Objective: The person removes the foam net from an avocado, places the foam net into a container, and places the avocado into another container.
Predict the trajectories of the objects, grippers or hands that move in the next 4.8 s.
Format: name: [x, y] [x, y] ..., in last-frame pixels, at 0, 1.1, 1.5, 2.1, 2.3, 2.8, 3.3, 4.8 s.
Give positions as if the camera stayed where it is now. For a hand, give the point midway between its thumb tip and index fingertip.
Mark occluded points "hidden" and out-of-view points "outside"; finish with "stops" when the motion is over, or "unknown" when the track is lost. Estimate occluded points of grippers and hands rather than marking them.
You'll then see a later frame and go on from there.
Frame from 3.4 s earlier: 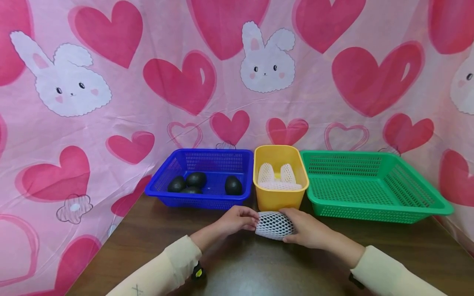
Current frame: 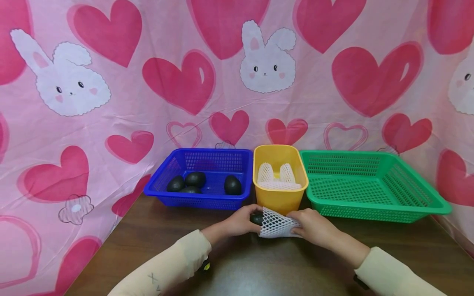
dark green avocado: [267, 220] [266, 222] [266, 222] [259, 220] [255, 219] [251, 216] [249, 216] [248, 218]
white foam net: [281, 224] [276, 226] [277, 226] [283, 226] [289, 224] [293, 218] [294, 199] [276, 155]
left hand: [264, 224] [263, 225] [264, 225] [261, 223] [257, 221] [254, 218] [252, 218] [250, 220]
right hand: [290, 229] [282, 232] [283, 232] [290, 230] [295, 228] [298, 220] [300, 200] [280, 157]

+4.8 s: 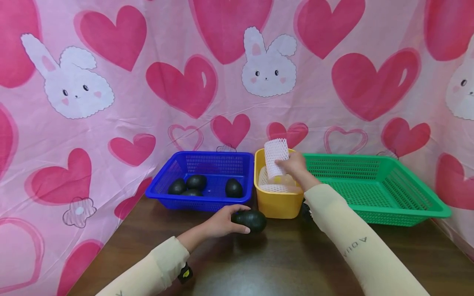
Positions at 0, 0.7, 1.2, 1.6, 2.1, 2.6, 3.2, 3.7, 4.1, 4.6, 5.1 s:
dark green avocado: [249, 220] [249, 222] [249, 222] [249, 222] [247, 221] [240, 217] [231, 202] [223, 189] [218, 183] [215, 179] [213, 178]
white foam net: [277, 158] [271, 166] [270, 171] stops
left hand: [251, 222] [251, 223] [252, 223] [251, 224] [249, 222] [243, 217] [232, 202] [223, 190] [218, 182] [215, 179] [214, 178]
right hand: [281, 160] [273, 170] [273, 174] [276, 173] [278, 172] [279, 168] [268, 173] [258, 188] [251, 203] [246, 204] [243, 201]

